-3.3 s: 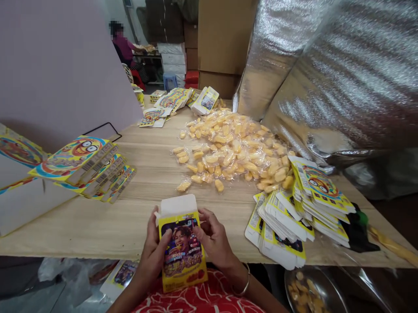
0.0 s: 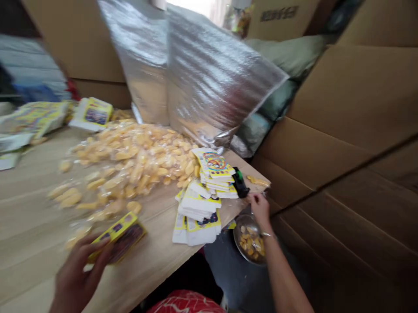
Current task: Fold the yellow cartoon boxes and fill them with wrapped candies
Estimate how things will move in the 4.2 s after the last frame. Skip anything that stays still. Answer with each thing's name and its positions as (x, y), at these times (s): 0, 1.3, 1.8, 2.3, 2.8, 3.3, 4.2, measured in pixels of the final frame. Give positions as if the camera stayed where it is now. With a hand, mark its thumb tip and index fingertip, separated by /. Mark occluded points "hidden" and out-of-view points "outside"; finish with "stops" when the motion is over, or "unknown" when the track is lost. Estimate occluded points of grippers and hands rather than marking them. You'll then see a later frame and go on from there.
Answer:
yellow cartoon box: (119, 241) (80, 293) hidden hidden hidden hidden hidden
yellow cartoon box: (214, 163) (214, 163) (188, 174) (145, 194) (95, 284) (98, 308) (111, 285)
left hand: (108, 249)/(107, 244) outside/(114, 262) unknown
right hand: (249, 192)/(251, 197) (194, 175)/(195, 172) unknown

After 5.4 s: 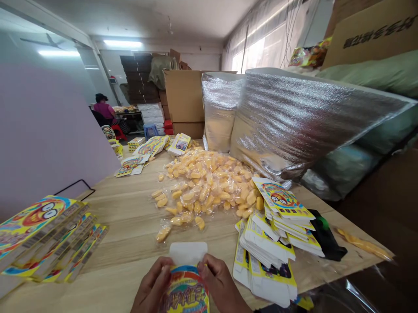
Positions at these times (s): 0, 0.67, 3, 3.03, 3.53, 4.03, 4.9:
yellow cartoon box: (186, 287) outside (189, 259) (189, 258) (194, 250) (182, 268) (156, 275)
wrapped yellow candy: (163, 233) (163, 233) (163, 233) (163, 233) (163, 233) (163, 233) (171, 239)
right hand: (198, 264)/(201, 280) (200, 272)/(202, 272) (348, 254)/(345, 257) (343, 252)/(340, 255) (195, 247)/(202, 227) (187, 277)/(191, 250) (176, 238)/(170, 240)

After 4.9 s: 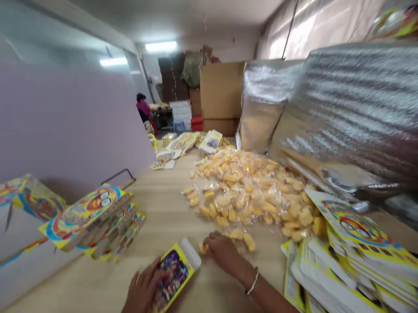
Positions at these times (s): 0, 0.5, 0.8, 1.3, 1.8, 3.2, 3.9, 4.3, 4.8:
yellow cartoon box: (194, 291) (179, 287) (185, 288) (185, 291) (186, 291) (181, 292) stops
wrapped yellow candy: (249, 242) (249, 242) (249, 242) (249, 242) (250, 253) hidden hidden hidden hidden
wrapped yellow candy: (236, 234) (236, 234) (236, 234) (240, 295) hidden hidden hidden hidden hidden
wrapped yellow candy: hidden hidden hidden (283, 264) (283, 264) (283, 264) (211, 295) (211, 307) hidden
right hand: (211, 249)/(204, 249) (207, 279)/(202, 281) (214, 284)/(204, 263) (233, 294)/(232, 294) (239, 253)/(234, 243) (205, 295)/(194, 258) (215, 279)/(212, 274) (209, 307)/(200, 283) outside/(184, 303)

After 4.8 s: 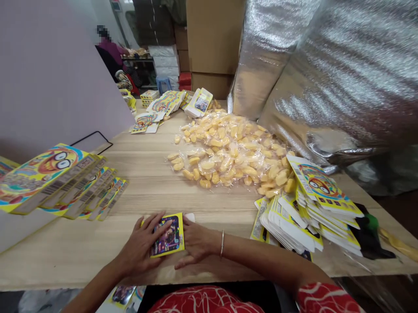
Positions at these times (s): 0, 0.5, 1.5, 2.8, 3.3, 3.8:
yellow cartoon box: (165, 236) (172, 226) (191, 283) (216, 221) (214, 222) (212, 223)
left hand: (160, 252)/(171, 223) (177, 243)/(174, 216) (178, 237)/(184, 229) (195, 234)/(207, 228) unknown
right hand: (178, 267)/(166, 243) (185, 235)/(185, 232) (204, 239)/(208, 228) (297, 250)/(292, 234) (389, 245)/(389, 253) (400, 268)/(391, 268)

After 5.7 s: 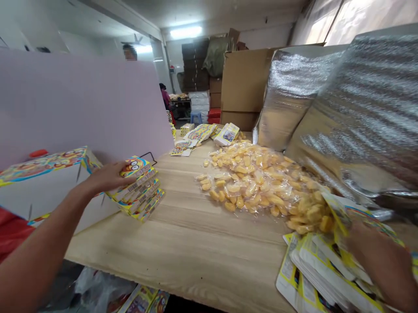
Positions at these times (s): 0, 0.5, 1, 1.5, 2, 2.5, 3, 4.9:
yellow cartoon box: (362, 224) (224, 247) (222, 256) (218, 281) (228, 283) (215, 267) (213, 275) hidden
left hand: (133, 171)/(124, 162) (230, 245)/(231, 238) (225, 256)/(220, 222) (226, 267)/(224, 266) (223, 293)/(229, 266) (220, 247)/(228, 253) (215, 247)/(208, 230) unknown
right hand: (348, 229)/(337, 215) (245, 245)/(248, 222) (240, 240)/(236, 225) (231, 271)/(229, 268) (231, 279)/(221, 276) (228, 235)/(237, 226) (229, 245)/(227, 243) outside

